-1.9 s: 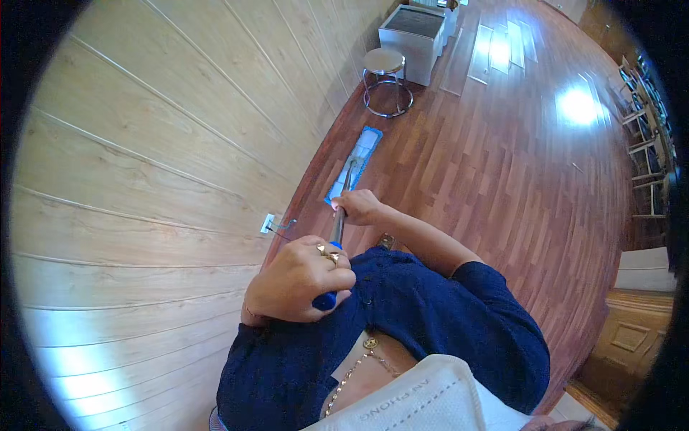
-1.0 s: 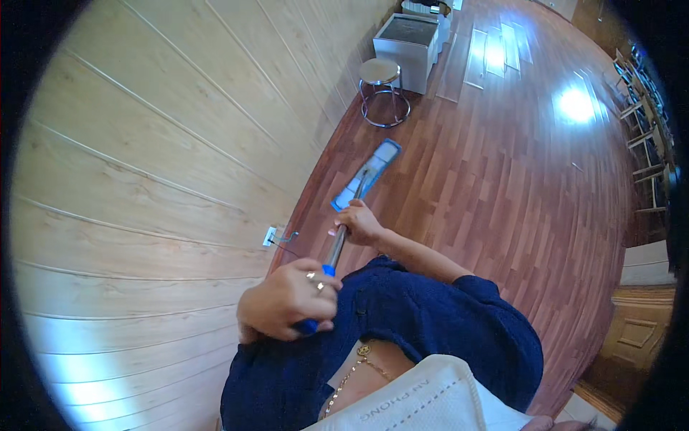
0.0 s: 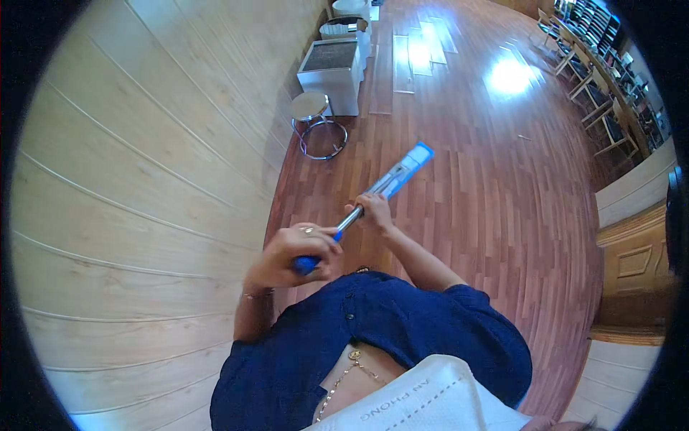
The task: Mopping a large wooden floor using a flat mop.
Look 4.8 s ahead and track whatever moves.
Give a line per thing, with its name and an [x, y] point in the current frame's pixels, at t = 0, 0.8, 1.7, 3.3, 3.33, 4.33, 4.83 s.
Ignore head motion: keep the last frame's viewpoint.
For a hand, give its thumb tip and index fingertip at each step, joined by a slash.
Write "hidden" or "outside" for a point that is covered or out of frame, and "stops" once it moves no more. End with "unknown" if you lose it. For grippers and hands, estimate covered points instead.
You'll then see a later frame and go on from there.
blue flat mop with metal handle: [397, 175] [429, 187] [448, 196] [465, 184] [465, 179] [488, 77] [449, 13]
left hand: [332, 276]/[328, 262] [378, 264]/[375, 261] [376, 232]/[369, 216] [388, 87]/[395, 84] [390, 82]/[397, 79] [443, 4]/[451, 4] outside
right hand: [349, 207]/[359, 209] [385, 212]/[394, 212] [399, 205]/[410, 211] [424, 182]/[424, 191] [426, 180]/[425, 189] [479, 127]/[478, 131] [430, 91]/[438, 89]

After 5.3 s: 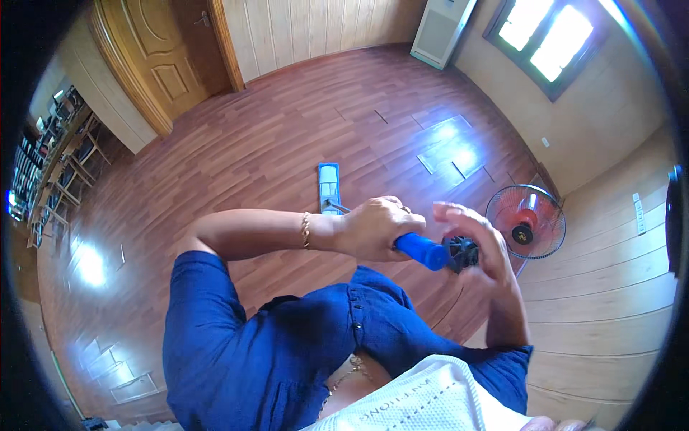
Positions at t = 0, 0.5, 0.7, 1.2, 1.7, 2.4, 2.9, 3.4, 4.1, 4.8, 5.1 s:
blue flat mop with metal handle: [331, 203] [323, 206] [323, 207] [256, 243] [303, 228] [300, 221] [302, 241] [296, 227] [194, 185] [124, 263] [128, 319]
left hand: [409, 259]/[411, 240] [365, 232]/[362, 225] [365, 231]/[355, 230] [328, 246]/[321, 249] [339, 228]/[335, 241] [354, 236]/[348, 241] [407, 266]/[400, 267] [450, 312]/[444, 301] [296, 212]/[295, 211] [204, 251]/[197, 257] [198, 289]/[194, 298]
right hand: [454, 268]/[444, 213] [418, 267]/[428, 261] [409, 269]/[421, 268] [422, 259]/[423, 247] [458, 159]/[454, 148] [497, 110]/[487, 103] unknown

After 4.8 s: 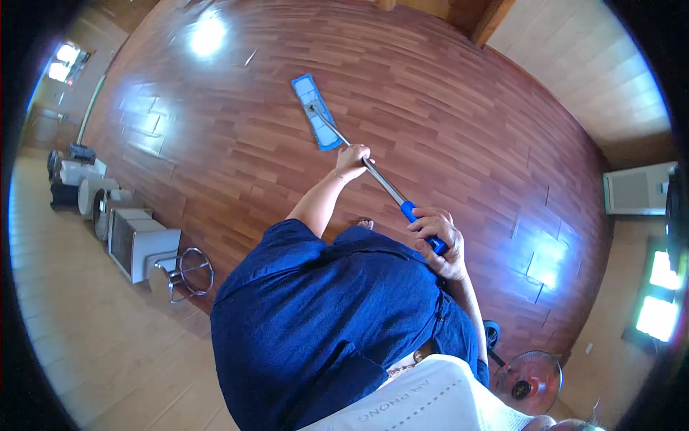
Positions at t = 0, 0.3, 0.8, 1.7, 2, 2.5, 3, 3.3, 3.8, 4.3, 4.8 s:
blue flat mop with metal handle: [315, 111] [271, 154] [265, 228] [510, 252] [530, 293] [544, 272] [557, 185] [543, 144] [494, 107] [482, 145] [531, 222]
left hand: [373, 164]/[363, 162] [339, 181]/[329, 184] [337, 231]/[327, 235] [478, 307]/[475, 297] [477, 341]/[481, 339] [481, 336]/[484, 336] [520, 240]/[521, 242] [518, 204]/[517, 204] [485, 173]/[481, 166] [474, 210]/[466, 207] [496, 291]/[492, 283]
right hand: [416, 244]/[421, 238] [403, 248]/[407, 245] [426, 297]/[429, 296] [502, 423]/[513, 418] outside outside [549, 284]/[550, 287] [554, 250]/[555, 252] [541, 232]/[542, 231] [547, 291]/[550, 289] [529, 386]/[533, 383]

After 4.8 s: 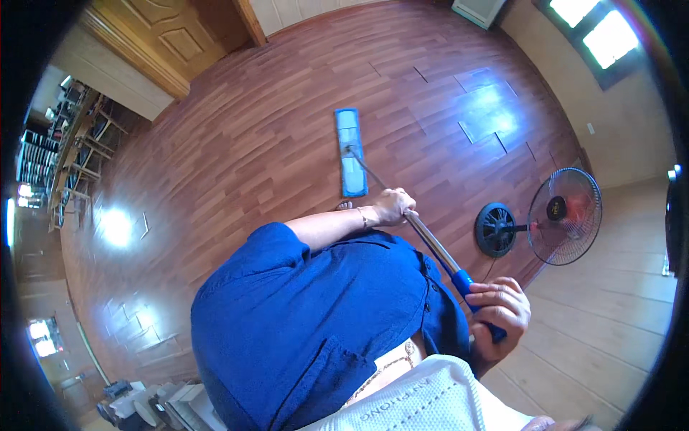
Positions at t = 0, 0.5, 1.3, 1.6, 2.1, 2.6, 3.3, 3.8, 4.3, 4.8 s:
blue flat mop with metal handle: [351, 152] [413, 195] [260, 139] [207, 135] [154, 191] [148, 269] [176, 265] [252, 193] [354, 219] [273, 254]
left hand: [416, 217]/[406, 213] [445, 274]/[446, 272] [347, 185]/[353, 183] [288, 160]/[284, 158] [223, 189]/[215, 193] [204, 247]/[201, 256] [249, 246]/[243, 254] [341, 227]/[331, 227] [420, 280]/[425, 277] [382, 292]/[383, 289]
right hand: [468, 326]/[478, 316] [482, 420]/[501, 400] [377, 254]/[383, 249] [275, 193]/[274, 188] [205, 207]/[202, 205] [190, 246]/[188, 244] [248, 267]/[245, 264] [374, 331]/[376, 326] outside/[474, 416] outside/[459, 428]

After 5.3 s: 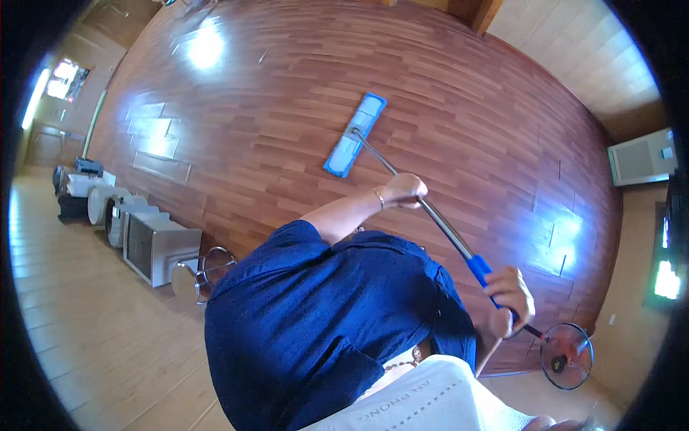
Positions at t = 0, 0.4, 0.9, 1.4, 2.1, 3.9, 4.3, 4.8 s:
blue flat mop with metal handle: [356, 134] [277, 131] [235, 188] [241, 233] [432, 251] [372, 285] [284, 303] [262, 306]
left hand: [421, 202]/[411, 198] [350, 169]/[339, 172] [316, 199]/[306, 206] [323, 234]/[312, 242] [436, 299]/[426, 294] [414, 329]/[410, 325] [360, 304]/[348, 305] [331, 296]/[323, 296]
right hand: [499, 310]/[494, 300] [383, 252]/[383, 245] [373, 286]/[360, 269] [398, 321]/[378, 311] [434, 428]/[435, 418] outside outside/[414, 419] [392, 388]/[393, 384]

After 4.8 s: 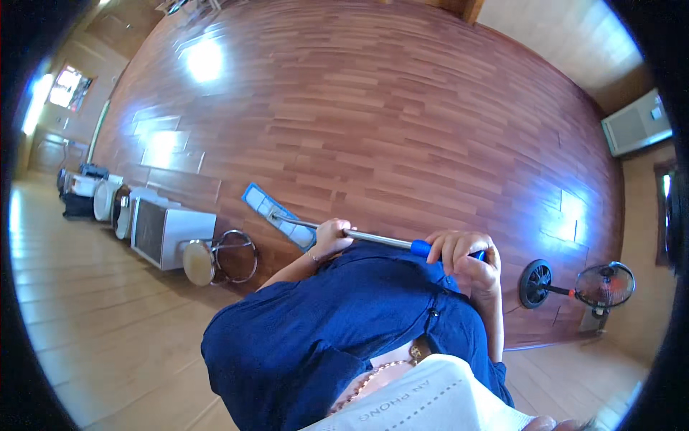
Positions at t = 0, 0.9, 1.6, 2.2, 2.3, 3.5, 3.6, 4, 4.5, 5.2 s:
blue flat mop with metal handle: [277, 215] [469, 184] [381, 162] [264, 213] [263, 225] [501, 220] [495, 216] [488, 205] [549, 209] [589, 223]
left hand: [354, 234]/[345, 235] [483, 256]/[483, 250] [436, 217]/[433, 209] [348, 213]/[339, 207] [348, 219]/[340, 214] [412, 223]/[407, 195] [353, 269]/[357, 217] [334, 322]/[319, 327] [486, 267]/[473, 250] [563, 232]/[565, 223]
right hand: [463, 268]/[460, 273] [568, 370]/[570, 360] [544, 326]/[540, 305] [427, 253]/[423, 253] [429, 257]/[427, 258] [435, 293]/[428, 276] [413, 264]/[407, 255] [384, 239]/[389, 230] [449, 214]/[449, 213] [536, 210]/[540, 213]

